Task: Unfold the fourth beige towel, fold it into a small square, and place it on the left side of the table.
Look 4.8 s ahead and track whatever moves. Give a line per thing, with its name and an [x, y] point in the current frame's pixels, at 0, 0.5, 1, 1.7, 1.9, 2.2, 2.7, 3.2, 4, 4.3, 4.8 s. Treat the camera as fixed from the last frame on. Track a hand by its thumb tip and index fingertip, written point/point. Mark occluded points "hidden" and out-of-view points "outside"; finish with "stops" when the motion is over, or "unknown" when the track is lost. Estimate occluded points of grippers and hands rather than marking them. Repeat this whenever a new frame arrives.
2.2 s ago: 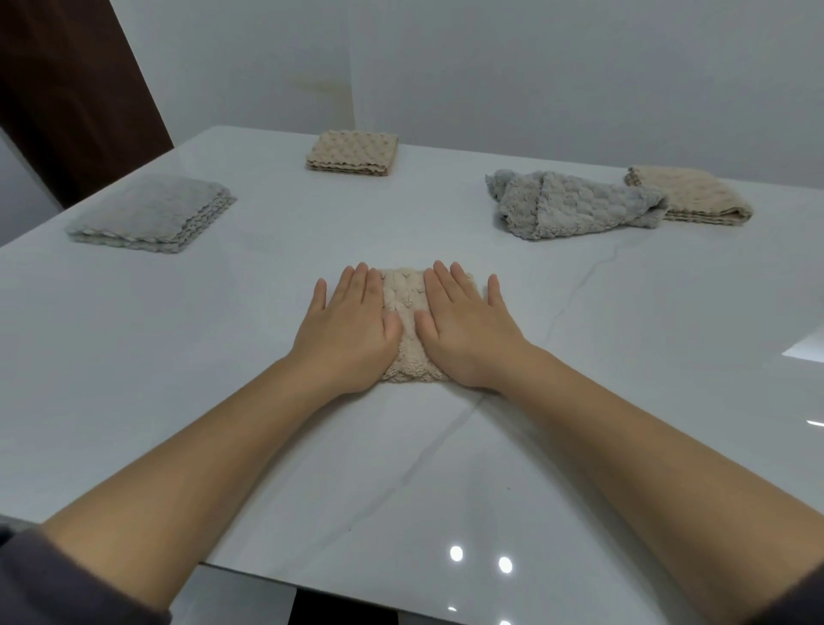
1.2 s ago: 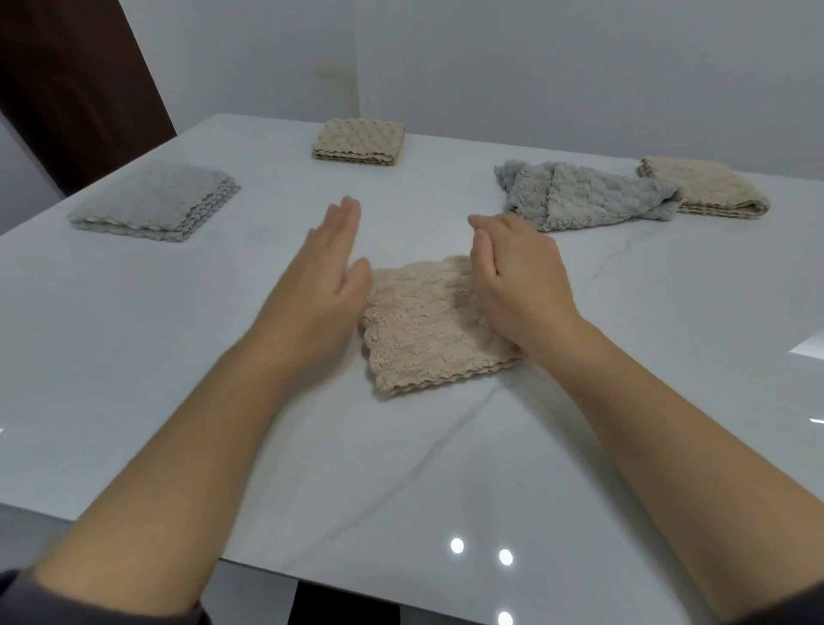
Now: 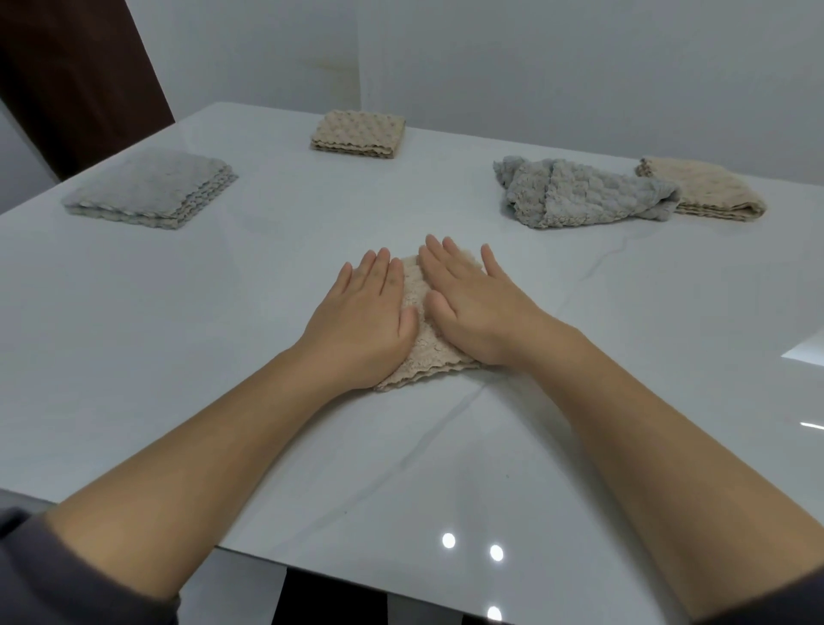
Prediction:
beige textured towel: [425, 316] [425, 317] [411, 327] [417, 345] [419, 346] [421, 347] [412, 344] [212, 362] [175, 383] [188, 386] [166, 355]
left hand: [408, 300]/[395, 253] [408, 302]/[395, 255] [362, 288]/[340, 327] [395, 310]/[396, 261] [394, 320]/[393, 269] [405, 419]/[416, 304] [363, 308]/[342, 340] [139, 322]/[114, 349] [158, 344]/[170, 284] [182, 331]/[199, 282] [441, 270]/[452, 233]
right hand: [434, 284]/[427, 239] [441, 291]/[438, 251] [451, 269]/[457, 243] [421, 307]/[436, 264] [420, 309]/[437, 264] [436, 310]/[435, 267] [434, 319]/[434, 275] [216, 347]/[254, 287] [184, 355]/[214, 292] [235, 328]/[260, 271] [522, 256]/[537, 220]

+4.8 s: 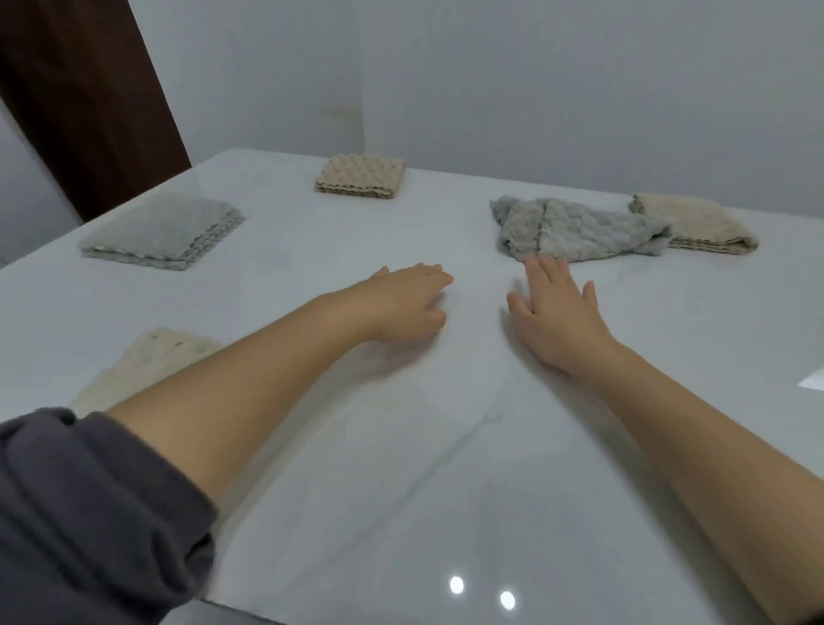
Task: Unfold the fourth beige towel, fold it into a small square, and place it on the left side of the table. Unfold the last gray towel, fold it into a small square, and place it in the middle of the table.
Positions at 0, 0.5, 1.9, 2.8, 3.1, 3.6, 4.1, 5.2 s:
gray textured towel: [574, 229] [578, 226] [474, 346] [463, 348] [471, 356] [469, 348] [465, 333] [454, 317]
left hand: [437, 307]/[449, 271] [511, 248]/[521, 247] [334, 101]/[337, 142] [455, 325]/[447, 275] [429, 436]/[427, 385] [357, 383]/[379, 370] [346, 274]/[328, 309] [356, 255]/[357, 252]
right hand: [518, 293]/[532, 257] [567, 255]/[552, 248] [628, 162]/[643, 170] [481, 321]/[496, 280] [521, 388]/[520, 346] [606, 403]/[552, 359] [596, 301]/[602, 337] [556, 287]/[567, 258]

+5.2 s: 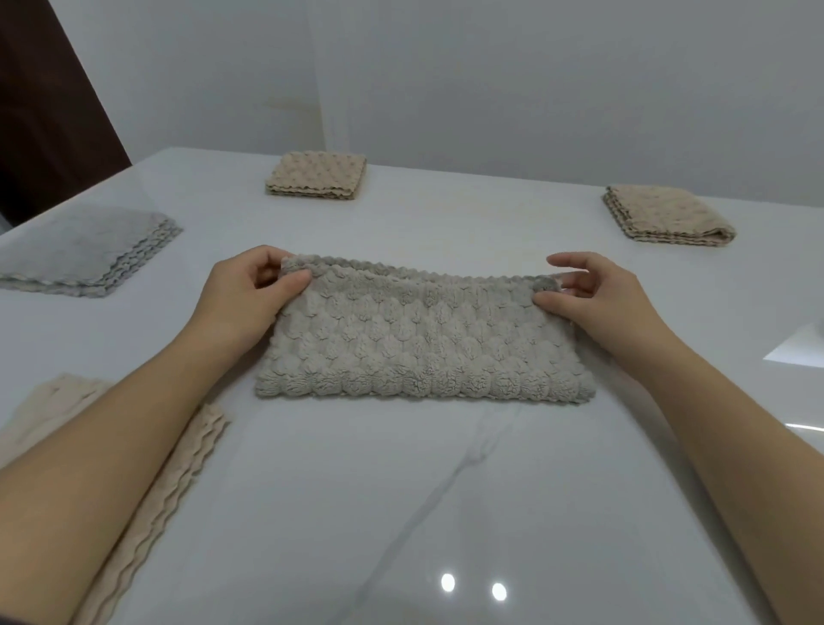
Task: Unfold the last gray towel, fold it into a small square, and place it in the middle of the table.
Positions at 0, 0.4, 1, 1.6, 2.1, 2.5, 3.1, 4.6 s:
left hand: [307, 272]/[308, 268] [295, 249]/[289, 274] [315, 278]/[305, 292] [337, 266]/[333, 222] [410, 323]/[400, 278] [409, 323]/[399, 277] [441, 296]/[425, 262] [399, 305]/[392, 254]
right hand: [534, 295]/[545, 263] [552, 263]/[559, 279] [537, 287]/[550, 300] [526, 279]/[526, 250] [451, 305]/[454, 260] [473, 315]/[480, 274] [485, 318]/[493, 278] [448, 319]/[461, 277]

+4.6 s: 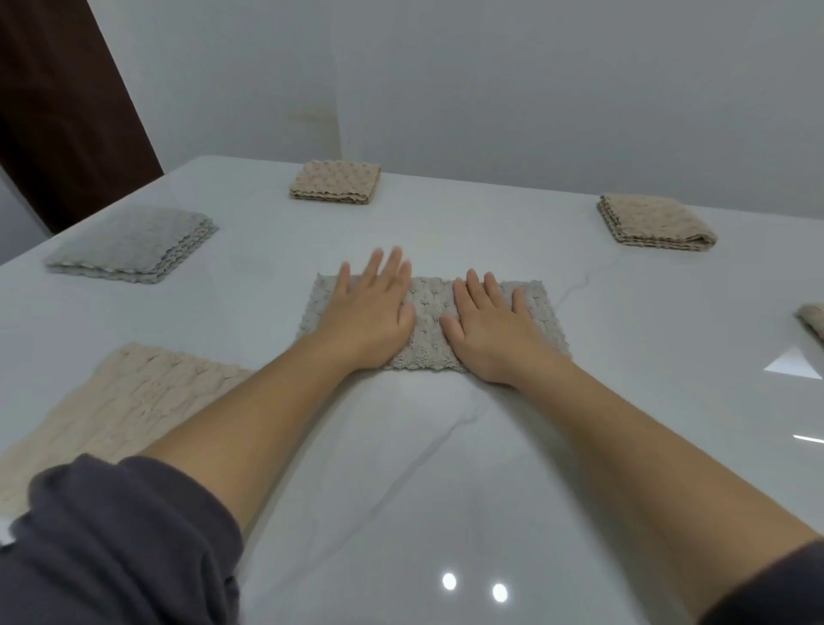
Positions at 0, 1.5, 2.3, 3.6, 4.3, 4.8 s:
gray textured towel: [431, 323] [438, 342] [447, 333] [457, 476] [450, 437] [450, 394]
left hand: [407, 294]/[402, 251] [428, 270]/[415, 252] [450, 366]/[445, 337] [391, 578]/[422, 530] [387, 414]/[403, 439] [385, 349]/[382, 319]
right hand: [450, 308]/[462, 272] [448, 268]/[451, 243] [474, 321]/[473, 278] [525, 551]/[474, 494] [523, 425]/[524, 446] [498, 381]/[509, 401]

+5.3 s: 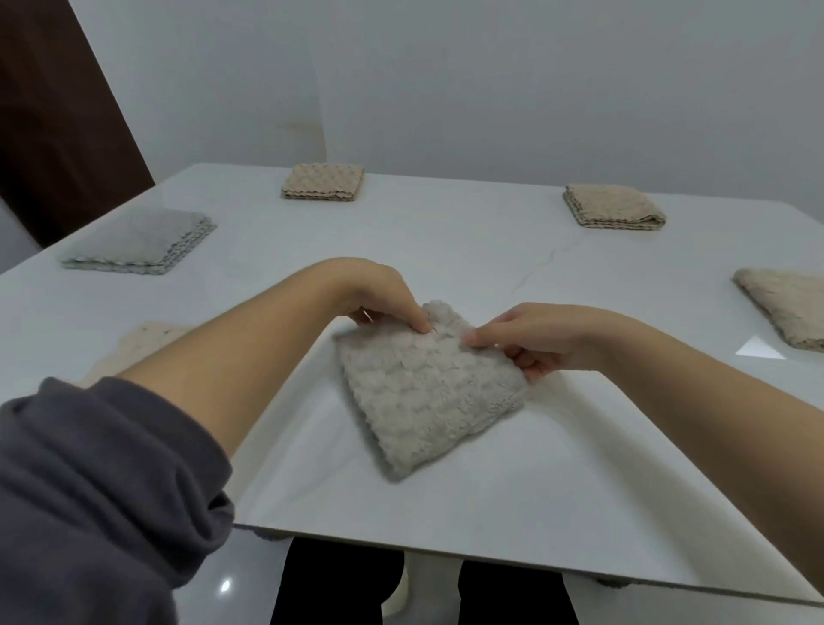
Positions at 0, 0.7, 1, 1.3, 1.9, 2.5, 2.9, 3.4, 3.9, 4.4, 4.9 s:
gray textured towel: [429, 387] [415, 349] [408, 363] [408, 362] [421, 345] [407, 335] [409, 336] [410, 337] [405, 336] [411, 336] [403, 339]
left hand: [429, 330]/[410, 330] [420, 277]/[416, 260] [431, 286]/[405, 305] [425, 285]/[415, 301] [432, 257]/[422, 258] [337, 282]/[321, 273] [408, 310]/[391, 273] [410, 312]/[392, 275] [407, 312]/[390, 276] [398, 301]/[382, 263] [400, 326]/[372, 290]
right hand: [461, 345]/[468, 364] [461, 316]/[444, 315] [446, 322]/[441, 323] [447, 328]/[446, 336] [437, 333]/[446, 346] [453, 297]/[456, 263] [449, 356]/[442, 294] [464, 344]/[454, 304] [460, 337]/[449, 305] [473, 312]/[456, 258] [412, 319]/[411, 282]

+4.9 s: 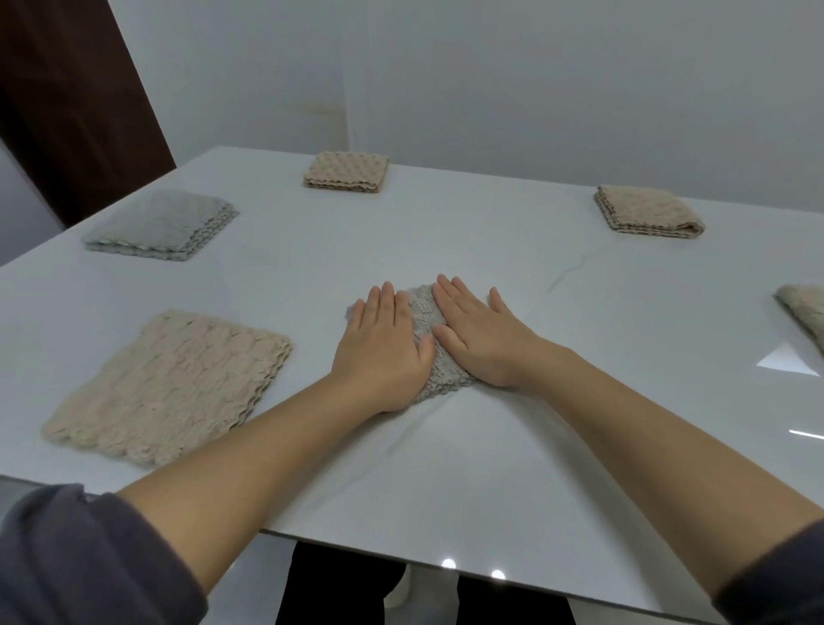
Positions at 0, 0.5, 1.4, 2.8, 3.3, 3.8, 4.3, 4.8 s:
gray textured towel: [427, 341] [431, 349] [426, 342] [453, 304] [447, 310] [465, 319] [451, 321] [458, 340]
left hand: [426, 329]/[397, 289] [390, 360]/[372, 278] [410, 335]/[406, 289] [396, 253]/[390, 281] [403, 233]/[393, 272] [408, 248]/[414, 292] [390, 287]/[381, 305] [443, 318]/[439, 280]
right hand: [438, 322]/[438, 283] [466, 267]/[471, 287] [435, 331]/[443, 290] [498, 271]/[512, 307] [497, 288]/[500, 293] [531, 271]/[529, 300] [508, 280]/[511, 297] [480, 317]/[502, 284]

